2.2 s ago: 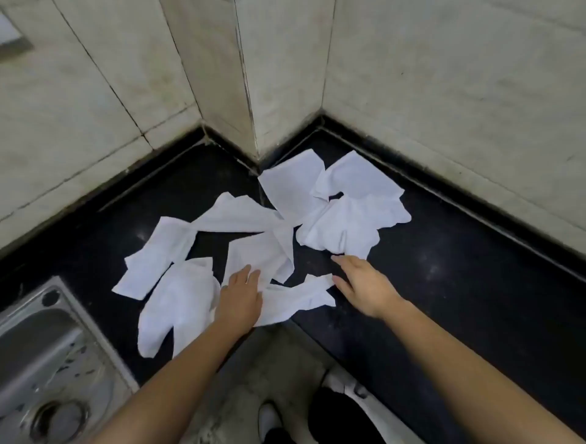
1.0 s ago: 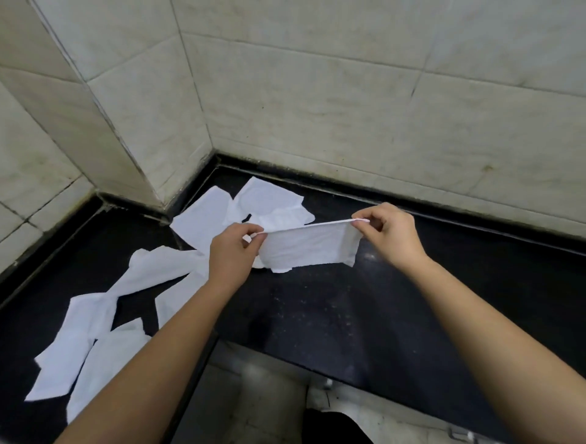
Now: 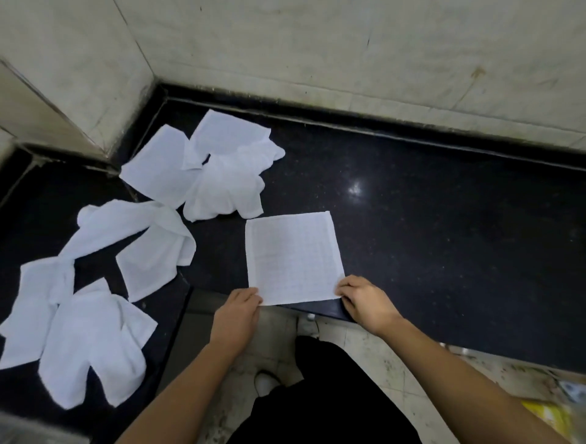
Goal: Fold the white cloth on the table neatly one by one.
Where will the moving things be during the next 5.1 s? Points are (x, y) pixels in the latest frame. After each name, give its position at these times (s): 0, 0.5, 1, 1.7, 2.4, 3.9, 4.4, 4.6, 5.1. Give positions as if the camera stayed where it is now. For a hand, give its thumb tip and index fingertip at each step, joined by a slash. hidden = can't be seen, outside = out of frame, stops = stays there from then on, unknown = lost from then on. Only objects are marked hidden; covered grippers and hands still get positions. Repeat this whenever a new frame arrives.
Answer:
white square cloth: (293, 258) (295, 258) (294, 244) (293, 242) (292, 244) (295, 244) (296, 242) (285, 241) (261, 236)
left hand: (257, 311)/(258, 310) (255, 299)/(257, 290) (247, 236)/(245, 232) (245, 232)/(236, 228) (271, 249)/(265, 228) (294, 254)/(284, 229) (293, 252)/(285, 228) (252, 233)/(238, 221) (223, 244)/(228, 244)
right hand: (343, 296)/(337, 292) (347, 282)/(342, 275) (333, 221)/(332, 220) (334, 218)/(333, 212) (313, 242)/(316, 219) (326, 249)/(340, 249) (327, 246)/(329, 249) (324, 233)/(324, 234) (250, 248)/(253, 250)

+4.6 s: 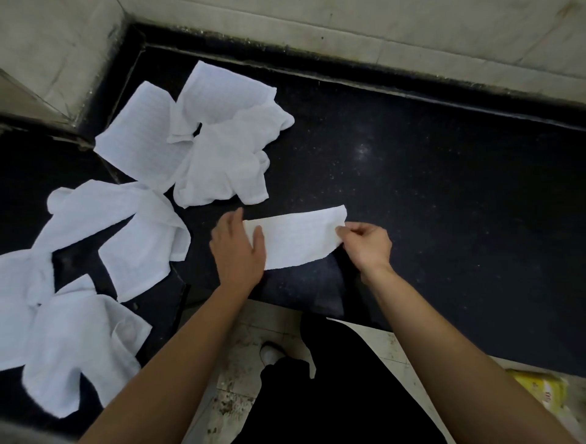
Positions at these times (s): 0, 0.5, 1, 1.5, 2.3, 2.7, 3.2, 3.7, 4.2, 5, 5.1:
white square cloth: (295, 238) (266, 231) (263, 244) (266, 244) (269, 242) (266, 243) (268, 233) (270, 273) (433, 382) outside outside
left hand: (255, 227)/(238, 211) (222, 238)/(228, 237) (232, 238)/(229, 236) (248, 241)/(242, 218) (259, 255)/(245, 220) (215, 240)/(219, 237) (218, 249)/(218, 241) (238, 264)/(264, 254) (389, 333)/(396, 321) outside outside
right hand: (341, 228)/(341, 228) (253, 245)/(256, 245) (284, 249)/(281, 242) (287, 250)/(284, 227) (282, 253)/(292, 210) (280, 233)/(300, 220) (267, 228)/(265, 218) (301, 264)/(285, 253) (461, 354)/(434, 336) outside outside

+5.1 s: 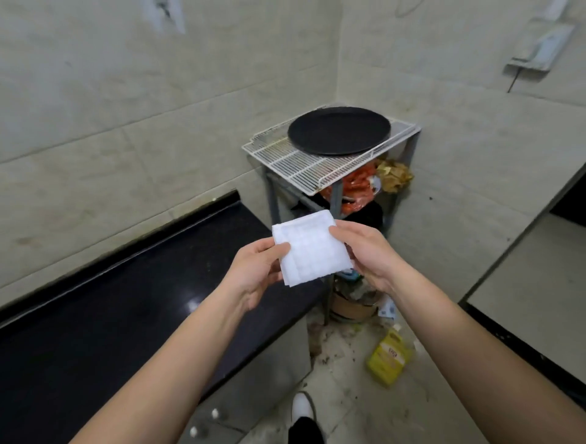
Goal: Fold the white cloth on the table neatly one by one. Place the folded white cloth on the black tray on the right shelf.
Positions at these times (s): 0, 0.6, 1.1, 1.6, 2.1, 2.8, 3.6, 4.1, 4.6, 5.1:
white square cloth: (311, 248) (340, 123) (321, 116) (316, 118) (317, 112) (290, 114) hidden hidden hidden hidden
left hand: (288, 247)/(292, 243) (323, 125)/(326, 124) (304, 128)/(297, 125) (298, 129)/(290, 129) (291, 118)/(286, 120) (110, 197)/(68, 197) unknown
right hand: (332, 228)/(325, 224) (356, 113)/(351, 114) (327, 116)/(324, 117) (319, 118)/(319, 118) (320, 112)/(319, 109) (157, 158)/(142, 137) outside outside outside outside

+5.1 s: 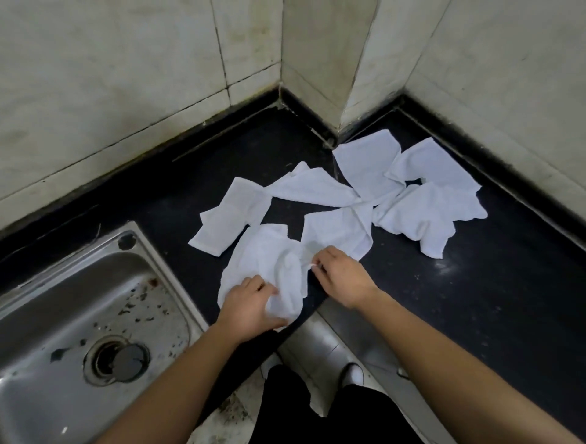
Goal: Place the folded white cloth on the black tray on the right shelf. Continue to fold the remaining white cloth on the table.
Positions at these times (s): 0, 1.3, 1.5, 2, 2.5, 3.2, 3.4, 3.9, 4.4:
white square cloth: (284, 279) (515, 318) (512, 331) (507, 326) (504, 333) (579, 256) (498, 305) (475, 327) (475, 309)
left hand: (282, 321)/(271, 300) (485, 306)/(483, 287) (499, 303)/(508, 283) (486, 291)/(482, 291) (489, 303)/(492, 293) (513, 241)/(525, 244) (431, 306)/(437, 303) (427, 328)/(424, 326) (446, 269)/(437, 262)
right hand: (314, 265)/(316, 265) (577, 362)/(560, 348) (578, 382)/(561, 366) outside/(568, 348) (583, 384)/(570, 373) outside (534, 372)/(524, 358) (507, 397)/(497, 385) (529, 329)/(528, 323)

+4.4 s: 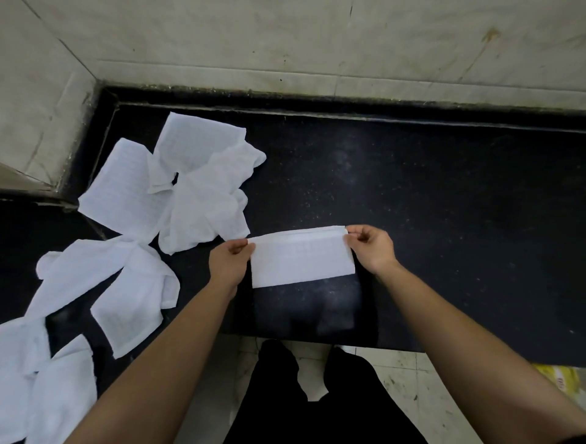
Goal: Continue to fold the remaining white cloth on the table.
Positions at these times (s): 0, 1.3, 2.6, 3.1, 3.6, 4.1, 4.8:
white square cloth: (300, 257) (303, 264) (316, 260) (277, 269) (276, 266) (279, 272) (280, 272)
left hand: (253, 245)/(247, 242) (290, 275)/(277, 248) (319, 287)/(301, 234) (231, 259)/(239, 261) (230, 259)/(238, 261) (253, 274)/(244, 249) (269, 297)/(255, 252)
right hand: (348, 238)/(344, 233) (323, 274)/(329, 242) (343, 251)/(346, 255) (292, 257)/(294, 245) (256, 288)/(259, 269) (298, 293)/(299, 269) (292, 274)/(312, 233)

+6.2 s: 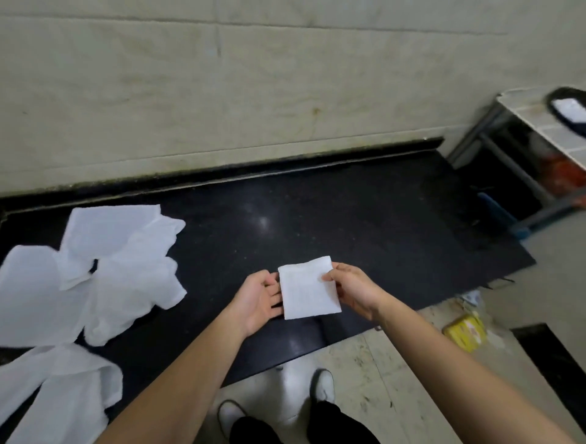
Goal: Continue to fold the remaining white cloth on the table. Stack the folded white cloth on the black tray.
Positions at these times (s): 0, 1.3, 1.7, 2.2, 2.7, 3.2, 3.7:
white square cloth: (309, 288) outside outside outside outside (575, 110) (581, 109)
left hand: (274, 284)/(291, 276) outside outside outside (579, 96)/(580, 96) (568, 100)/(551, 94) (575, 109)/(570, 104)
right hand: (325, 279)/(314, 271) outside outside outside outside outside/(581, 94) outside

